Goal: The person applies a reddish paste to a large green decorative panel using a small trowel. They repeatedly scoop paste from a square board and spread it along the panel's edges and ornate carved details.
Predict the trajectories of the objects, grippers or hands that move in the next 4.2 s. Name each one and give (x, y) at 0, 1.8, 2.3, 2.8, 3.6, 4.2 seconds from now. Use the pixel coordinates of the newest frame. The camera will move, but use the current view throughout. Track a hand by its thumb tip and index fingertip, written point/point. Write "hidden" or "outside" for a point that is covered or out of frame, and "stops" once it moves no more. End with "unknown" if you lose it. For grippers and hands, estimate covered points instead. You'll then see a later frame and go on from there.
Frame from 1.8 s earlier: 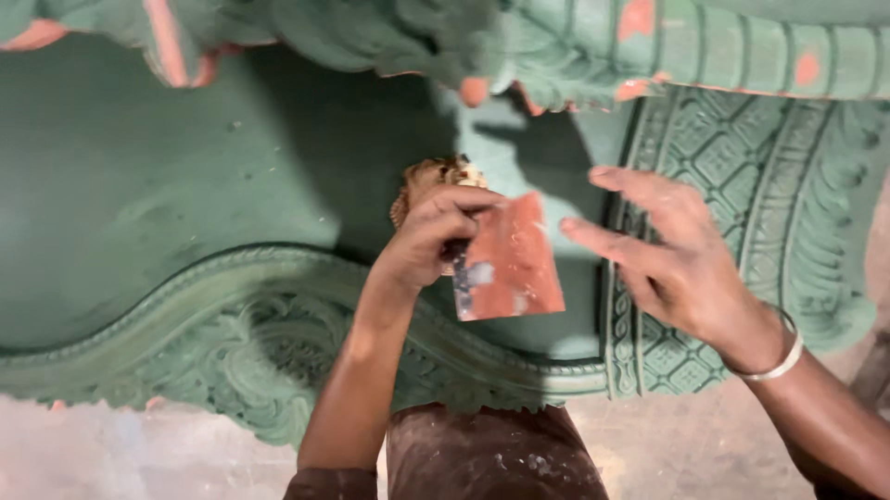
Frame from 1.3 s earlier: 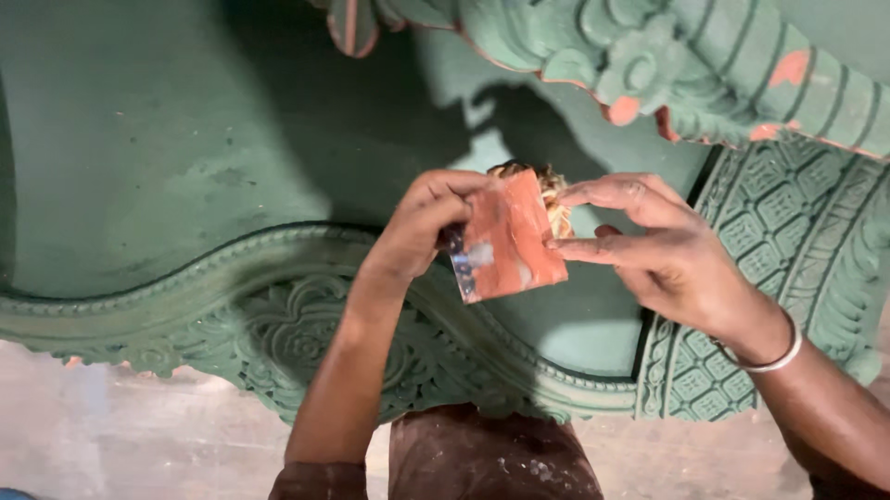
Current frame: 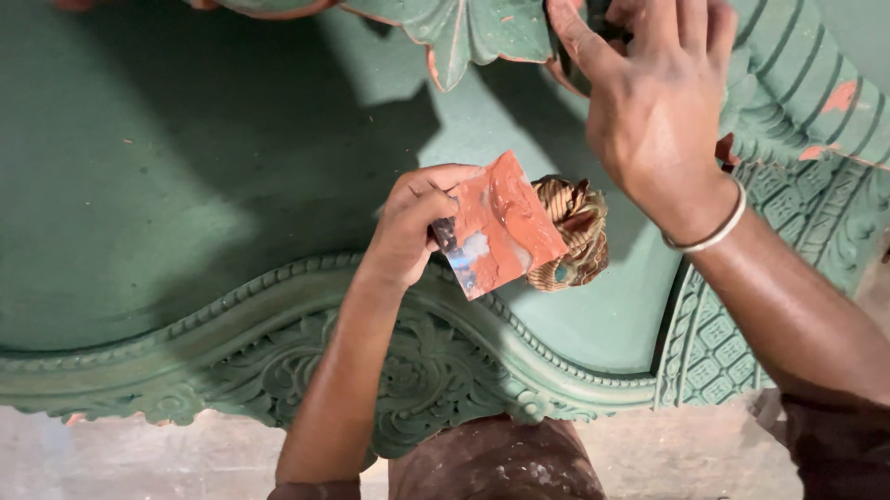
square metal putty plate with reddish paste: (501, 226) (482, 213) (473, 206) (457, 218) (480, 316) (355, 287)
left hand: (452, 205)/(482, 177) (427, 187)/(462, 155) (413, 182)/(448, 148) (400, 194)/(436, 161) (438, 286)/(472, 269) (298, 273)/(349, 242)

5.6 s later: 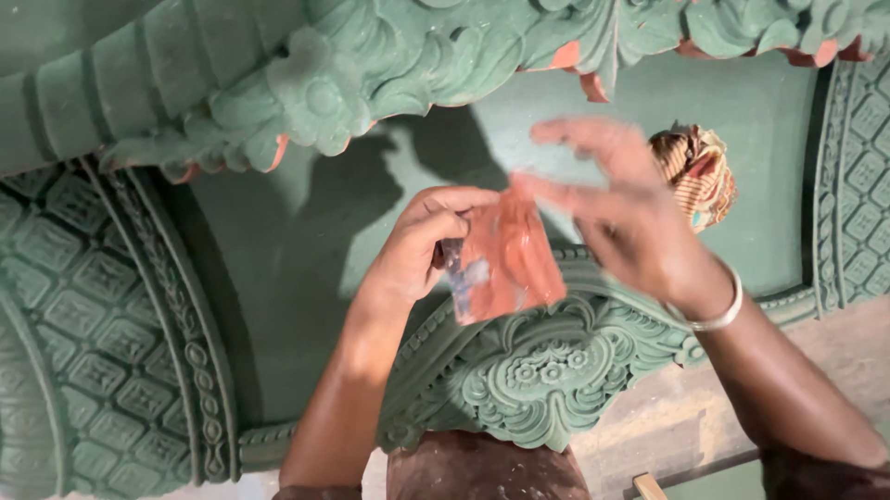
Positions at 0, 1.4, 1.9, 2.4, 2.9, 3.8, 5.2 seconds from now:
square metal putty plate with reddish paste: (505, 258) (249, 282) (268, 304) (262, 289) (280, 294) (309, 252) (240, 284)
left hand: (460, 226)/(496, 206) (197, 259)/(237, 231) (225, 273)/(260, 250) (216, 261)/(251, 232) (230, 261)/(268, 236) (265, 233)/(301, 208) (176, 258)/(215, 226)
right hand: (580, 211)/(524, 181) (277, 167)/(212, 137) (281, 305)/(156, 268) (278, 184)/(186, 137) (285, 244)/(195, 227) (360, 281)/(286, 276) (222, 104)/(133, 54)

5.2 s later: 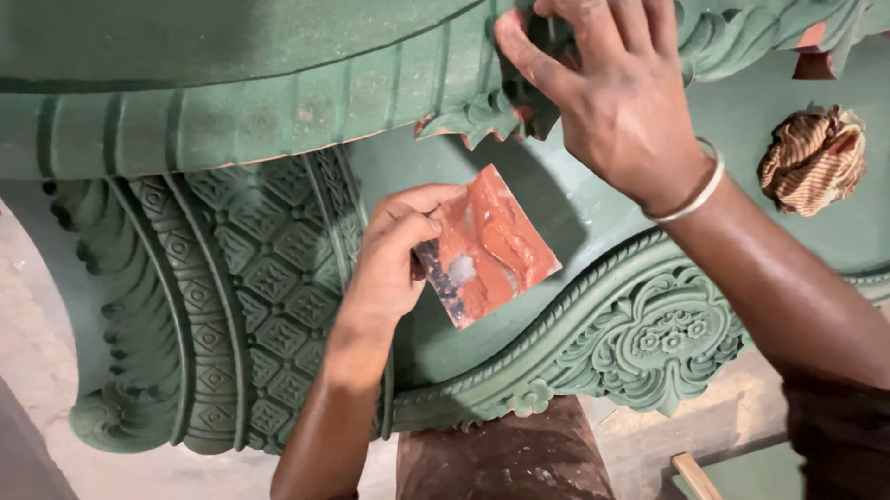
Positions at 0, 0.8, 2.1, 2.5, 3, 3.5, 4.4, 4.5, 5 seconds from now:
square metal putty plate with reddish paste: (484, 247) (496, 213) (580, 174) (606, 272) (525, 286) (344, 281) (253, 274) (235, 278) (118, 296)
left hand: (430, 224)/(459, 195) (436, 185)/(469, 153) (517, 171)/(544, 128) (559, 238)/(592, 214) (481, 258)/(510, 237) (282, 271)/(314, 234) (190, 270)/(223, 227) (167, 272)/(200, 228) (54, 305)/(89, 253)
right hand: (552, 80)/(510, 35) (628, 214)/(569, 189) unknown

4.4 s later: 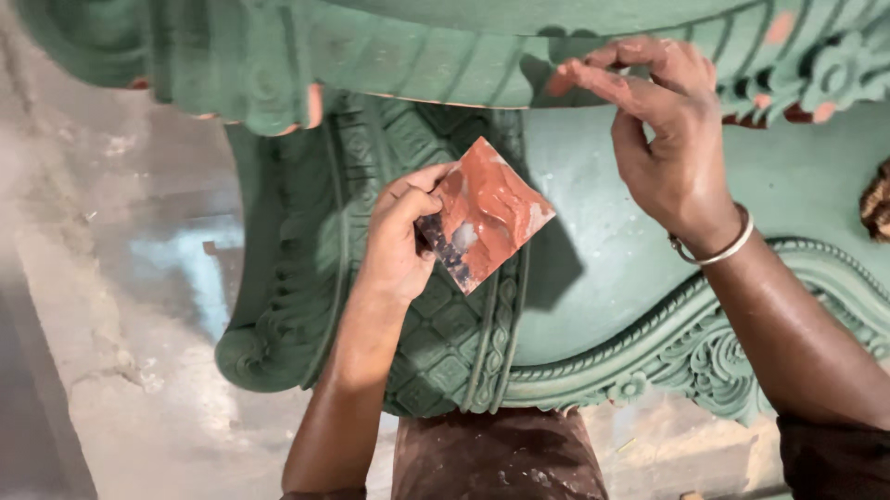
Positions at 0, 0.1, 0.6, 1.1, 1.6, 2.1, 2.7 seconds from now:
square metal putty plate with reddish paste: (483, 214) (469, 215) (360, 217) (387, 248) (383, 259) (455, 334) (402, 434)
left hand: (430, 202)/(461, 169) (412, 200)/(443, 166) (306, 217)/(339, 176) (333, 244)/(360, 206) (330, 255)/(356, 218) (405, 314)/(428, 286) (344, 429)/(377, 388)
right hand: (622, 115)/(567, 76) (562, 106)/(511, 67) (403, 85)/(323, 49) (408, 84)/(325, 53) (406, 108)/(335, 66) (529, 364)/(436, 367) outside

